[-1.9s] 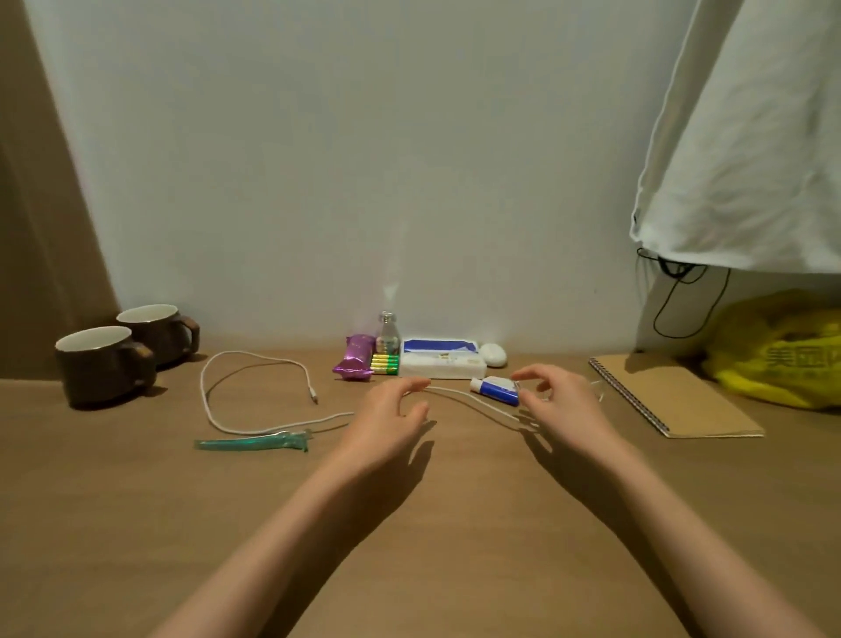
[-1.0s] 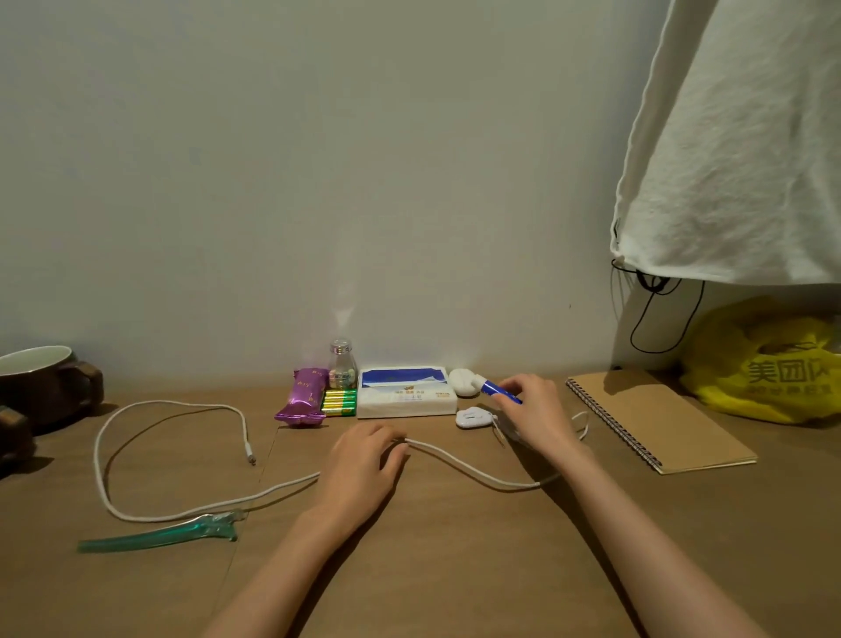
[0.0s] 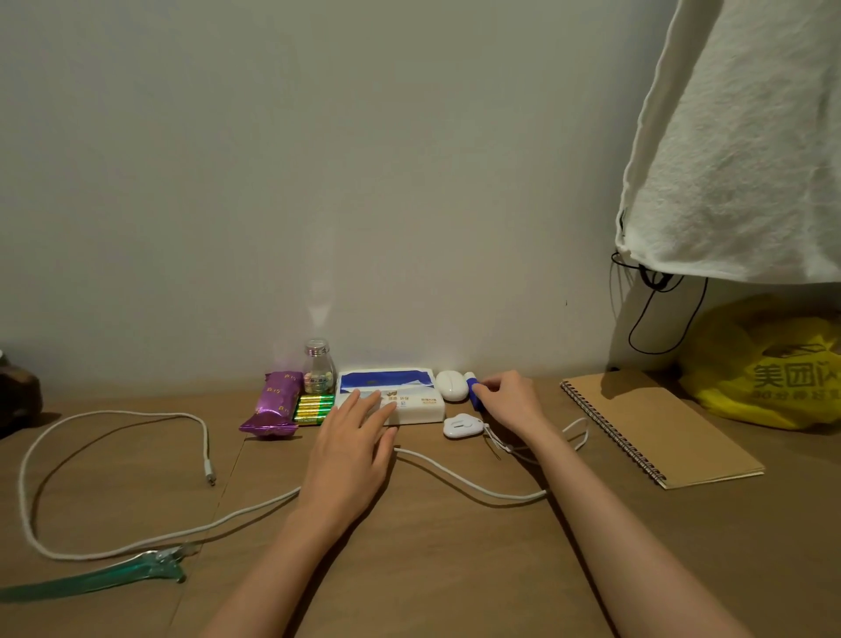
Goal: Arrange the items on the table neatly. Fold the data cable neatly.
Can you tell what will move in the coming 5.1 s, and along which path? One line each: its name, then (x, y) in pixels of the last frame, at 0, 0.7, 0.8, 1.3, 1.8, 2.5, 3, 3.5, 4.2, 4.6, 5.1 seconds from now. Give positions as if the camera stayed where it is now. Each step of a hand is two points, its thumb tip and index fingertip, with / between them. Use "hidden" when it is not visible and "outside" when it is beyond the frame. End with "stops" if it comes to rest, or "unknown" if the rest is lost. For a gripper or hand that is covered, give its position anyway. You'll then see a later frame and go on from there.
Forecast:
long green hair clip: (95, 579) (95, 579) (95, 579) (95, 579) (95, 579) (95, 579) (103, 587) (111, 563) (376, 429) (382, 431) (390, 436)
left hand: (391, 429)/(390, 403) (380, 423)/(382, 393) (381, 422)/(384, 391) (383, 423)/(385, 394) (380, 423)/(382, 394) (296, 435)/(304, 408) (77, 585)/(100, 545) (109, 560)/(127, 541) (353, 426)/(354, 416) (354, 423)/(353, 417) (361, 421)/(363, 411)
right hand: (478, 384)/(473, 392) (455, 426)/(450, 406) (459, 420)/(455, 403) (454, 413)/(451, 391) (478, 392)/(468, 409) (442, 396)/(428, 372) (158, 578)/(150, 534) (181, 534)/(185, 506) (420, 427)/(421, 415) (416, 424)/(419, 412) (437, 400)/(437, 396)

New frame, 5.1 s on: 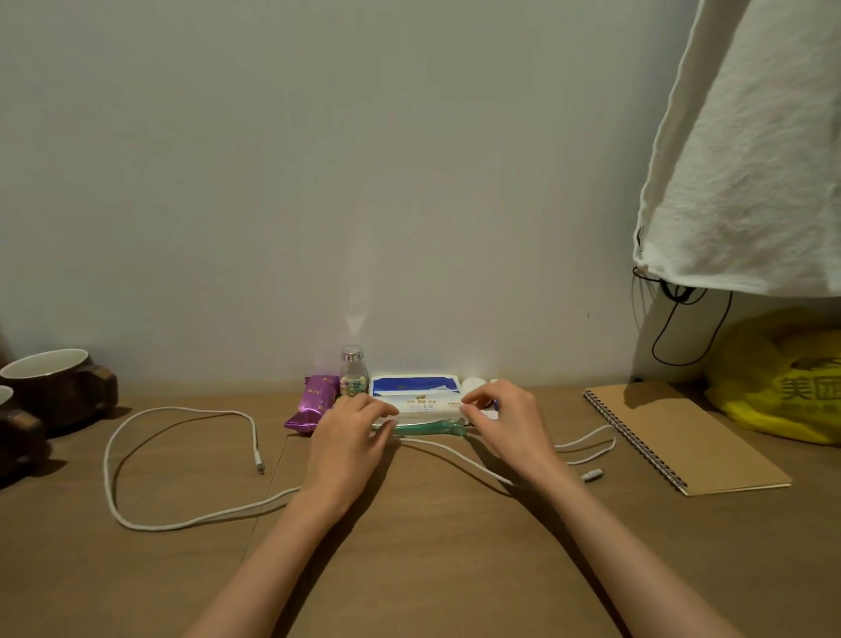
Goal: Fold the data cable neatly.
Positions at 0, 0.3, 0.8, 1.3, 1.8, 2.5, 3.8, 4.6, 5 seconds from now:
long green hair clip: (423, 428) (412, 453) stops
white data cable: (221, 513) (221, 513) (245, 518) (206, 529) (199, 534) (198, 555) (433, 455) (419, 471) (418, 442)
left hand: (393, 421)/(394, 412) (447, 445)/(454, 419) (421, 455)/(417, 453) (354, 385)/(362, 374) (385, 428)/(398, 425) (397, 448)/(411, 452) (414, 469)/(436, 480) (389, 444)/(393, 431) (389, 440)/(386, 436)
right hand: (463, 404)/(463, 400) (482, 433)/(481, 435) (462, 463)/(464, 473) (425, 383)/(422, 415) (440, 384)/(437, 410) (412, 408)/(397, 417) (449, 385)/(432, 382) (406, 445)/(392, 451) (410, 441)/(393, 452)

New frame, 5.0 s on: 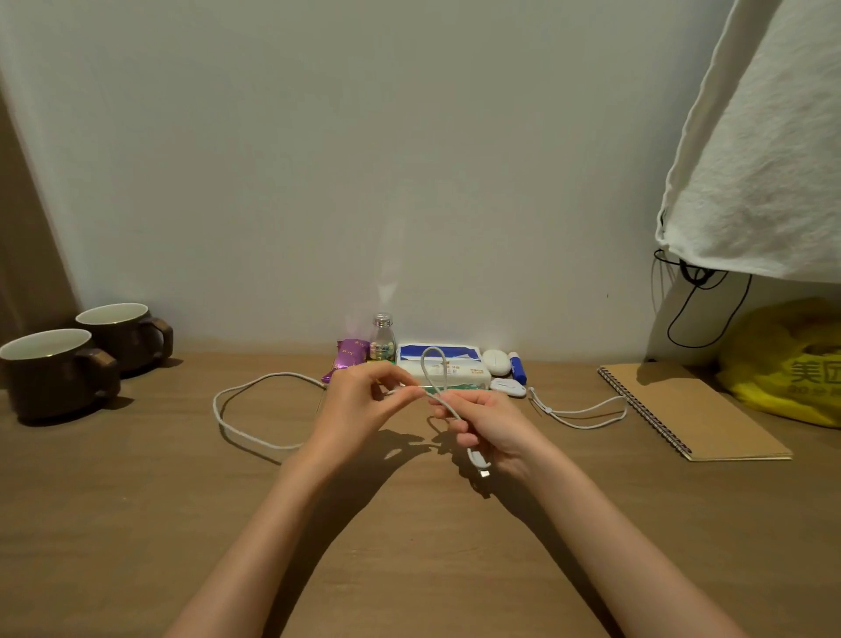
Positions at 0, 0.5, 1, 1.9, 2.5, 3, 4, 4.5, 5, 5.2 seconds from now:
white data cable: (443, 401) (416, 393) (398, 374) (406, 398) (412, 409) (438, 365) (436, 383) (434, 392) (444, 389) (444, 388)
left hand: (422, 390)/(419, 386) (402, 384)/(399, 349) (330, 372)/(341, 359) (383, 389)/(395, 405) (404, 406)/(410, 408) (407, 413)/(417, 391) (410, 407)/(434, 403) (435, 413)/(452, 423) (449, 409)/(465, 421) (439, 402)/(458, 408)
right hand: (439, 394)/(424, 402) (428, 389)/(405, 409) (416, 382)/(406, 406) (395, 362)/(385, 369) (395, 381)/(386, 401) (446, 339)/(430, 341) (440, 355)/(426, 359) (427, 361)/(418, 365) (439, 361)/(426, 364) (444, 367)/(432, 371)

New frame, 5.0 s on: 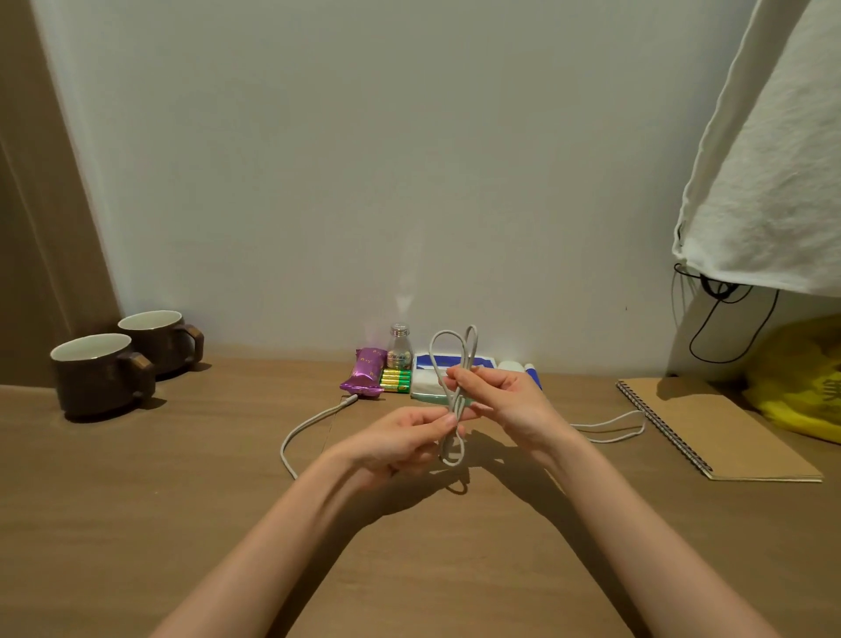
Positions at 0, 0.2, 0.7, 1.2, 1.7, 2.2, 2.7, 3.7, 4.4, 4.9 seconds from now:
white data cable: (456, 399) (457, 398) (456, 387) (521, 375) (512, 405) (465, 434) (471, 424) (476, 382) (456, 390) (433, 385)
left hand: (461, 418)/(477, 430) (451, 411)/(470, 418) (448, 410)/(453, 397) (462, 427)/(471, 420) (450, 453)/(454, 455) (441, 430)/(448, 419) (422, 403)/(419, 394) (389, 354)/(385, 296) (414, 378)/(413, 368) (419, 376)/(414, 379)
right hand: (452, 371)/(439, 373) (457, 376)/(445, 381) (448, 374)/(436, 376) (527, 349)/(515, 344) (491, 376)/(476, 383) (449, 411)/(436, 411) (456, 407)/(440, 409) (468, 380)/(460, 402) (451, 372)/(436, 388) (435, 396)/(428, 419)

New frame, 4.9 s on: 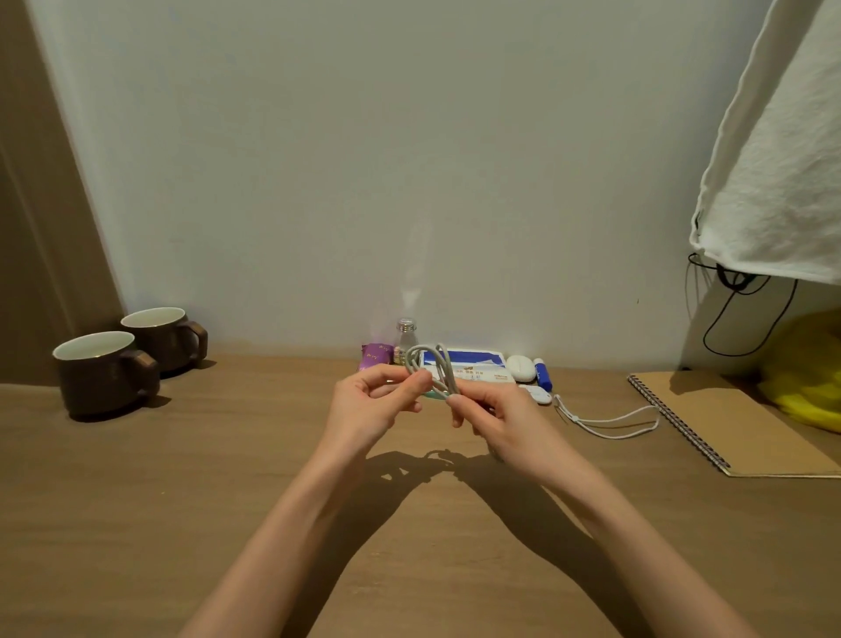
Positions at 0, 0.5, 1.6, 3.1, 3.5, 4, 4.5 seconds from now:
white data cable: (444, 381) (461, 397) (460, 406) (455, 399) (446, 393) (451, 399) (470, 425)
thin white elastic cord loop: (606, 422) (606, 422) (606, 422) (582, 413) (567, 396) (535, 370) (511, 393)
left hand: (429, 372)/(424, 376) (447, 381)/(439, 337) (427, 418)/(438, 412) (450, 406)/(452, 430) (441, 401)/(441, 426) (447, 408)/(446, 431) (466, 429)/(455, 442)
right hand: (445, 393)/(439, 417) (476, 412)/(467, 391) (469, 415)/(466, 406) (567, 414)/(573, 419) (560, 389)/(563, 394) (520, 341)/(514, 340) (500, 355)/(488, 359)

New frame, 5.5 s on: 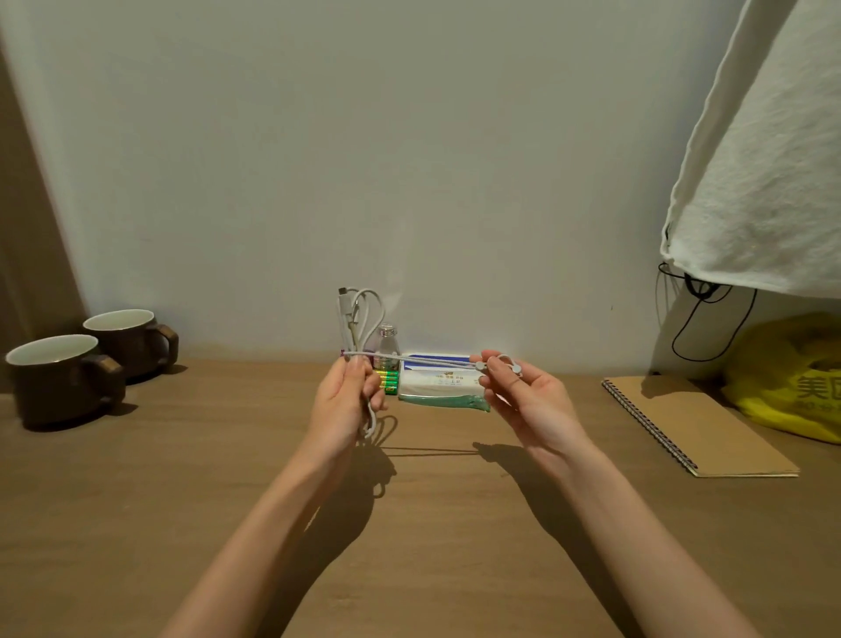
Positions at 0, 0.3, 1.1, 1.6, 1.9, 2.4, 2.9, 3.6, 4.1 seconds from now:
white data cable: (359, 354) (346, 361) (384, 385) (334, 371) (322, 370) (333, 383) (465, 444) (387, 405) (447, 435)
thin white elastic cord loop: (434, 362) (418, 365) (376, 398) (415, 378) (407, 378) (390, 397) (469, 406) (400, 418) (451, 418)
left hand: (360, 355)/(376, 373) (368, 360)/(368, 373) (412, 382)/(413, 395) (354, 362)/(360, 386) (334, 359)/(342, 386) (339, 378)/(338, 389) (471, 456)/(491, 443) (379, 407)/(374, 402) (458, 449)/(476, 439)
right hand: (488, 362)/(478, 354) (478, 366)/(474, 364) (432, 398)/(432, 389) (491, 386)/(481, 386) (486, 386)/(473, 382) (448, 389)/(433, 392) (480, 362)/(471, 356) (417, 433)/(402, 422) (466, 388)/(455, 380)

